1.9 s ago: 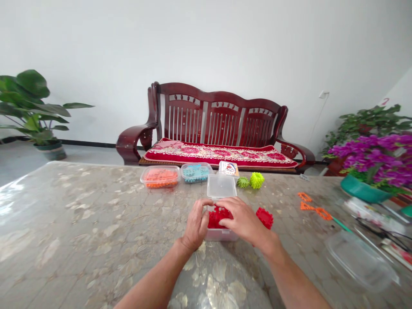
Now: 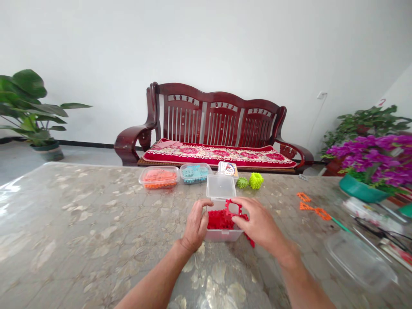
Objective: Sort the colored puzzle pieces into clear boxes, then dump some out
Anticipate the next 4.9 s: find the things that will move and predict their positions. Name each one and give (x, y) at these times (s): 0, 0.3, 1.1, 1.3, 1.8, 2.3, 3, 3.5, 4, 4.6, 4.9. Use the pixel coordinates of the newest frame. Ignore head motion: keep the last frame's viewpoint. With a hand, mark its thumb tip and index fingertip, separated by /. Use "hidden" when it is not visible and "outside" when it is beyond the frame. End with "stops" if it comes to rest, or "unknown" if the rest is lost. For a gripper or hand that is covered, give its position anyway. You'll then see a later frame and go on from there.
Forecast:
clear plastic box with hinged lid: (223, 222) (221, 223) (223, 221) (223, 221) (216, 218) (216, 218) (216, 217) (215, 218) (213, 220) (216, 217) (216, 217)
red triangular puzzle piece: (245, 219) (245, 219) (245, 219) (245, 219) (238, 220) (236, 228) (230, 218) (225, 209) (215, 210) hidden hidden
left hand: (205, 212)/(212, 207) (206, 212)/(212, 206) (204, 212)/(212, 207) (204, 211)/(211, 207) (196, 206)/(202, 203) (197, 206)/(203, 205) (198, 206)/(204, 207) stops
right hand: (236, 215)/(229, 200) (229, 215)/(222, 203) (252, 242)/(243, 230) (250, 239)/(243, 237) (243, 231)/(235, 224) (240, 228)/(231, 224) (248, 239)/(235, 233) (233, 210)/(223, 205) (222, 211)/(217, 212) (234, 201)/(227, 199) (247, 210)/(241, 204)

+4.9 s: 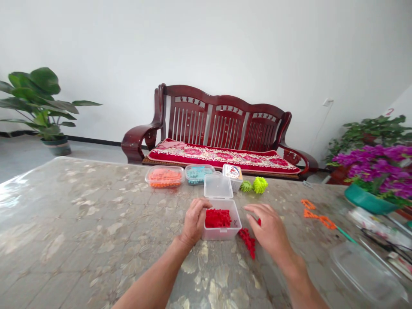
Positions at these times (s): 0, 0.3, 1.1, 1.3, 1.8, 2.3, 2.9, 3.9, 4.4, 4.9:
red square puzzle piece: (268, 223) (266, 224) (230, 212) (223, 217) hidden hidden hidden hidden hidden hidden
red square puzzle piece: hidden hidden (271, 220) (271, 220) (271, 220) (265, 225) (229, 207) hidden hidden hidden
red triangular puzzle piece: (244, 234) (244, 234) (244, 234) (244, 234) (244, 234) (244, 234) (244, 234) (244, 233) (256, 214) (219, 216)
right hand: (253, 214)/(246, 208) (268, 220)/(269, 210) (233, 218)/(223, 203) (230, 221)/(217, 212) (253, 206)/(248, 199) (268, 226)/(263, 216) (228, 214)/(220, 200) (247, 237)/(243, 229) (259, 220)/(254, 208) (224, 224)/(218, 223)

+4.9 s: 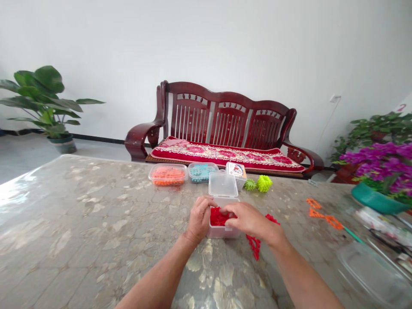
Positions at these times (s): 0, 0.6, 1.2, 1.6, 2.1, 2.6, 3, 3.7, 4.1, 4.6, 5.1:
red triangular puzzle piece: (255, 246) (255, 246) (254, 246) (254, 246) (253, 246) (250, 252) (249, 255) (258, 231) (227, 210) hidden hidden
left hand: (208, 206)/(216, 209) (208, 206)/(216, 209) (208, 206)/(216, 209) (208, 206)/(216, 209) (208, 206)/(216, 209) (208, 206)/(217, 210) (208, 206)/(216, 210) (208, 206)/(216, 209) (208, 205)/(214, 200) (209, 205)/(216, 204) (210, 207)/(217, 205)
right hand: (229, 222)/(222, 222) (254, 237)/(249, 228) (260, 246)/(250, 242) (262, 256)/(252, 248) (262, 254)/(251, 239) (252, 251)/(247, 241) (256, 262)/(245, 255) (270, 242)/(259, 227) (236, 210)/(224, 201) (245, 203)/(238, 201) (270, 228)/(269, 211)

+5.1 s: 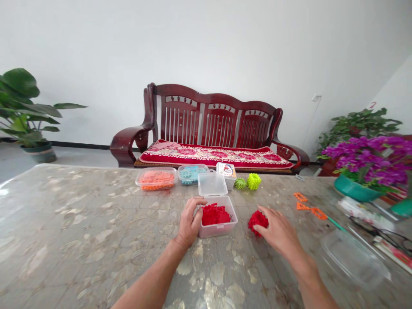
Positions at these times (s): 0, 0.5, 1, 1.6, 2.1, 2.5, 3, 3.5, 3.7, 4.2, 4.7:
red square puzzle piece: (259, 221) (260, 216) (214, 210) (211, 212) hidden hidden hidden hidden hidden hidden hidden
red square window piece: hidden hidden (260, 218) (260, 218) (257, 221) (257, 221) (229, 206) (218, 210) (217, 211) hidden hidden
right hand: (259, 224)/(258, 208) (259, 220)/(259, 206) (221, 213)/(209, 201) (219, 210)/(214, 212) (259, 224)/(255, 208) (259, 223)/(258, 217) (231, 212)/(222, 199) (227, 211)/(221, 207) (223, 212)/(220, 212) (227, 206)/(223, 208) (259, 222)/(257, 206)

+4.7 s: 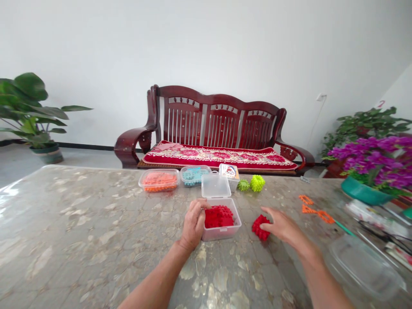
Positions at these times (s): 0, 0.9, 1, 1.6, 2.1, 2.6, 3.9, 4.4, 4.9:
red square frame piece: (261, 226) (253, 211) (243, 210) (218, 216) hidden hidden hidden hidden hidden
red square puzzle piece: hidden (261, 228) (261, 228) (261, 228) (261, 228) (268, 231) (237, 236) (238, 236) hidden
right hand: (263, 225)/(260, 209) (254, 216)/(249, 201) (245, 216)/(238, 200) (222, 222)/(217, 227) (261, 212)/(260, 203) (263, 228)/(263, 217) (231, 224)/(227, 214) (235, 222)/(229, 210) (240, 214)/(232, 208)

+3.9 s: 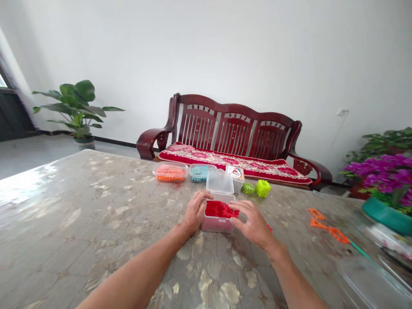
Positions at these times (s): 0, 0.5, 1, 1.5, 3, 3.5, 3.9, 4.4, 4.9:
red square puzzle piece: hidden (269, 229) (269, 229) (260, 228) hidden hidden hidden hidden hidden
red square puzzle piece: hidden hidden hidden hidden (260, 233) (259, 229) (261, 223) (227, 207) hidden
right hand: (230, 218)/(228, 208) (235, 216)/(230, 205) (240, 209)/(233, 203) (260, 234)/(258, 216) (252, 213)/(251, 205) (262, 240)/(257, 219) (258, 227)/(256, 211) (224, 211)/(223, 199) (257, 222)/(255, 211)

